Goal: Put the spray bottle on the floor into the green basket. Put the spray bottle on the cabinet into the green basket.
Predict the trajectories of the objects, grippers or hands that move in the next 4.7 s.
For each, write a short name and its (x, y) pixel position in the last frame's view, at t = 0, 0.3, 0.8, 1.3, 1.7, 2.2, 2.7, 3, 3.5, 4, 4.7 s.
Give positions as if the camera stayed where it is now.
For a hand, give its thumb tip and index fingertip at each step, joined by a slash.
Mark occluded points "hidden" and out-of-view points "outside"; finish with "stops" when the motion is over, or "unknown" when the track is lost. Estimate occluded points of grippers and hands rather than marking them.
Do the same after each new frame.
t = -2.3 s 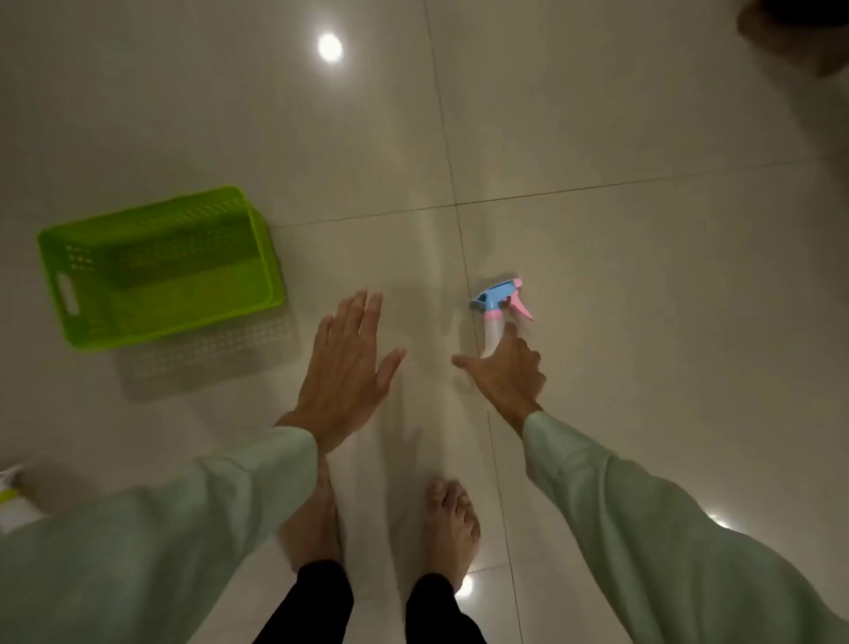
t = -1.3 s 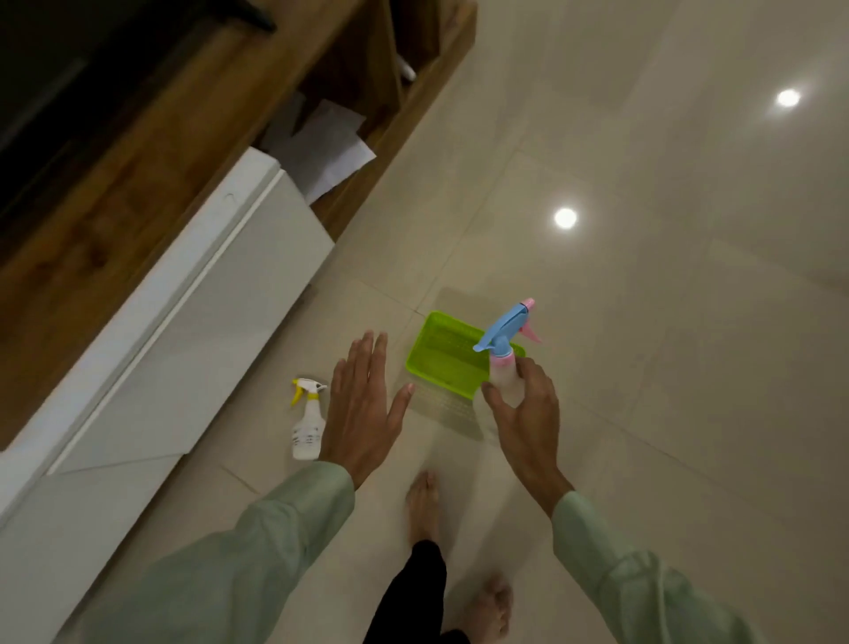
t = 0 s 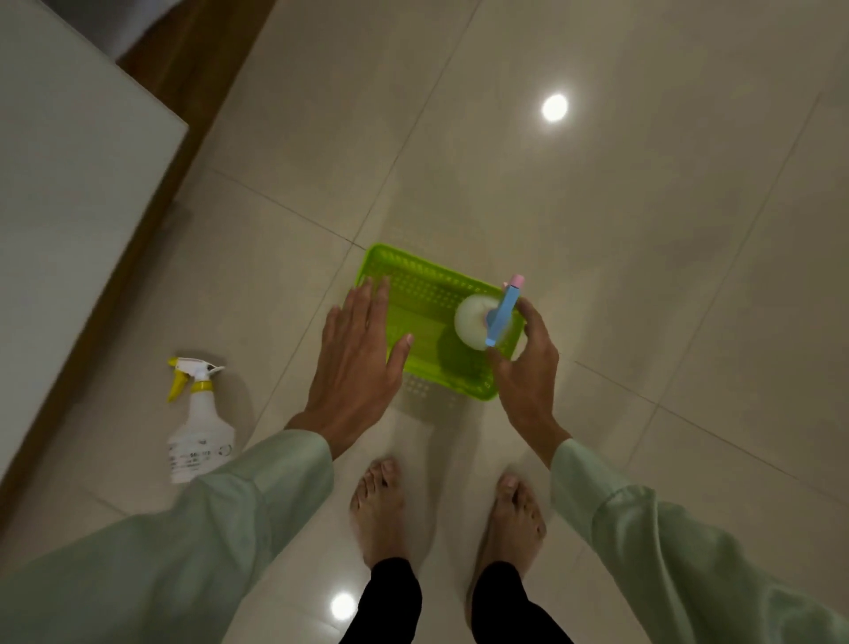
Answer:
spray bottle with yellow trigger: (200, 436) (200, 436) (200, 436) (199, 442) (223, 404) (358, 299) (384, 284) (387, 285) stops
left hand: (406, 331)/(382, 279) (283, 408)/(243, 340) (37, 500)/(3, 451) (84, 449)/(59, 409) (82, 429)/(60, 369) (240, 303)/(206, 231) (306, 259)/(292, 208) (310, 268)/(299, 218) (258, 304)/(234, 233) outside unknown
right hand: (493, 350)/(518, 303) (448, 429)/(470, 384) (140, 458)/(199, 400) (178, 414)/(198, 408) (209, 369)/(231, 352) (346, 288)/(373, 266) (373, 291)/(383, 275) (367, 291)/(390, 273) (339, 339)/(400, 285) outside/(4, 302) unknown

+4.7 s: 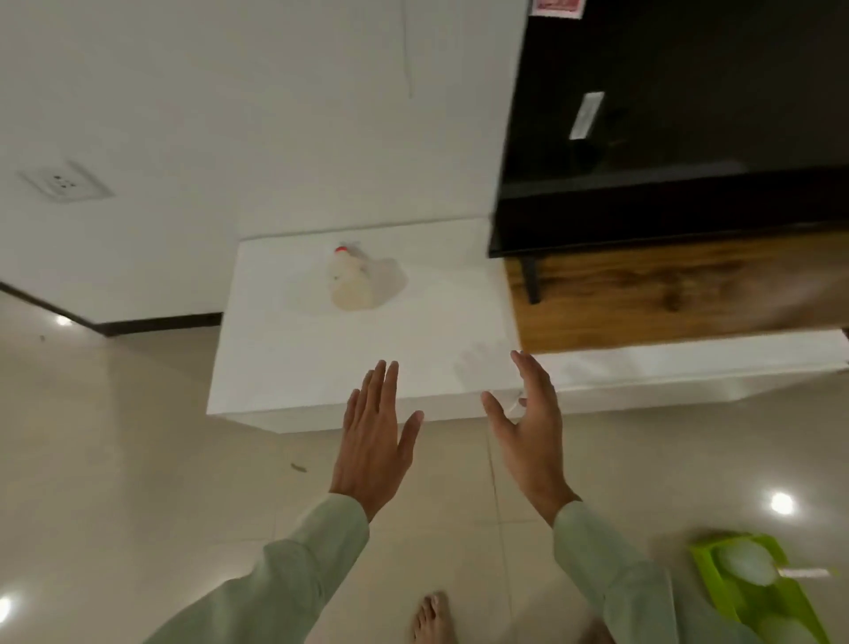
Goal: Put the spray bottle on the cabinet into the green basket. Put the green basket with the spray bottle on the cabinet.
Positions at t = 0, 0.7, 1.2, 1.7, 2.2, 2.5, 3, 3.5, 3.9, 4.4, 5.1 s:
spray bottle with red collar: (349, 279) (349, 279) (348, 289) (418, 316) (694, 455) outside (848, 627) (784, 613) (779, 614) (799, 620) (744, 608)
left hand: (418, 409)/(391, 362) (283, 288)/(265, 264) (286, 275)/(273, 256) (349, 278)/(342, 250) (631, 399)/(628, 352) (819, 505)/(822, 451) outside (794, 561)/(804, 533) (785, 570)/(794, 541) (781, 565)/(789, 535) (730, 542)/(748, 535)
right hand: (489, 392)/(516, 350) (314, 271)/(354, 247) (314, 274)/(344, 271) (404, 285)/(418, 283) (716, 429)/(725, 423) outside (848, 629)/outside (778, 611)/(788, 613) (766, 608)/(782, 616) outside outside

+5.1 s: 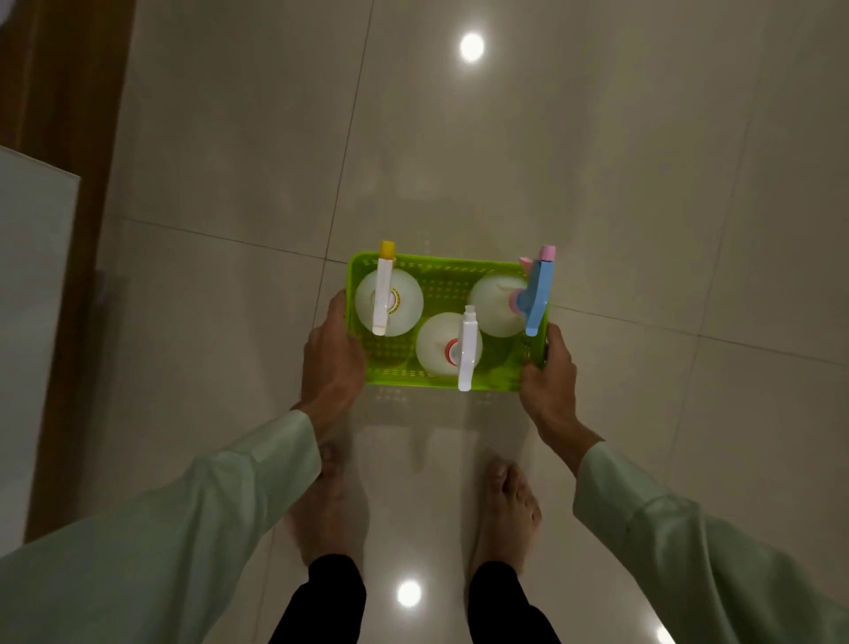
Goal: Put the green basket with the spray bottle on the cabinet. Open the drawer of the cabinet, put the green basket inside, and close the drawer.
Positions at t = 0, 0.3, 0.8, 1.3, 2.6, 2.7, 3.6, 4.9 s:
spray bottle with blue and pink head: (507, 304) (506, 284) (344, 264) hidden hidden hidden hidden hidden
spray bottle with yellow trigger: (389, 301) (365, 294) outside hidden outside outside outside outside
spray bottle with red collar: (450, 345) (441, 341) (205, 546) hidden hidden hidden hidden hidden
green plastic basket: (447, 323) (437, 314) (173, 453) hidden hidden hidden hidden hidden
left hand: (346, 338)/(351, 290) (310, 350)/(319, 286) outside unknown
right hand: (539, 372)/(526, 332) (550, 363)/(528, 322) (576, 439)/(484, 376) unknown

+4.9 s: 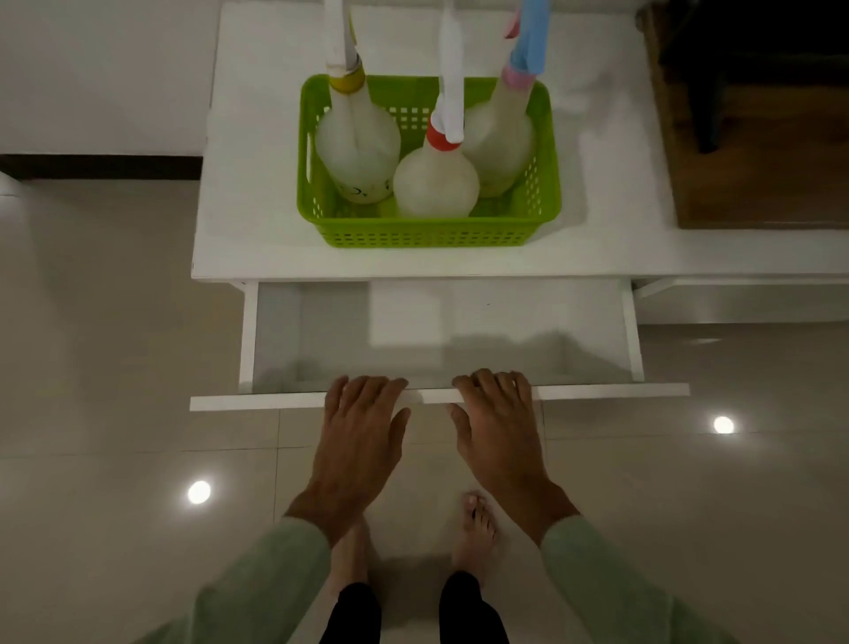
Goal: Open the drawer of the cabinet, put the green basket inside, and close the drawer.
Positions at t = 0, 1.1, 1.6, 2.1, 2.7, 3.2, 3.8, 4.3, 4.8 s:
spray bottle with blue and pink head: (501, 133) (501, 133) (502, 127) (542, 219) (514, 368) (483, 383) (490, 384) stops
spray bottle with yellow trigger: (357, 139) (357, 139) (353, 138) (356, 236) (393, 377) (394, 392) (401, 391) stops
spray bottle with red collar: (436, 177) (436, 177) (435, 178) (457, 295) (461, 422) (445, 422) stops
green plastic basket: (428, 162) (428, 162) (428, 163) (447, 266) (455, 399) (440, 408) stops
white cabinet drawer: (440, 396) (446, 525) (446, 525) (446, 525) (446, 525) (446, 525) (446, 525) (448, 527) (447, 482)
left hand: (404, 411)/(403, 377) (320, 205)/(290, 172) (301, 191)/(300, 147) (304, 314)/(294, 251) (350, 427)/(348, 392) (363, 440)/(355, 410) (352, 443)/(342, 407) (363, 544)/(370, 548) (384, 480)/(378, 473)
right hand: (455, 402)/(458, 385) (550, 189)/(587, 163) (550, 196)/(532, 153) (577, 318)/(568, 260) (546, 427)/(541, 396) (513, 427)/(514, 414) (522, 440)/(528, 411) (539, 518)/(543, 536) (505, 460)/(508, 457)

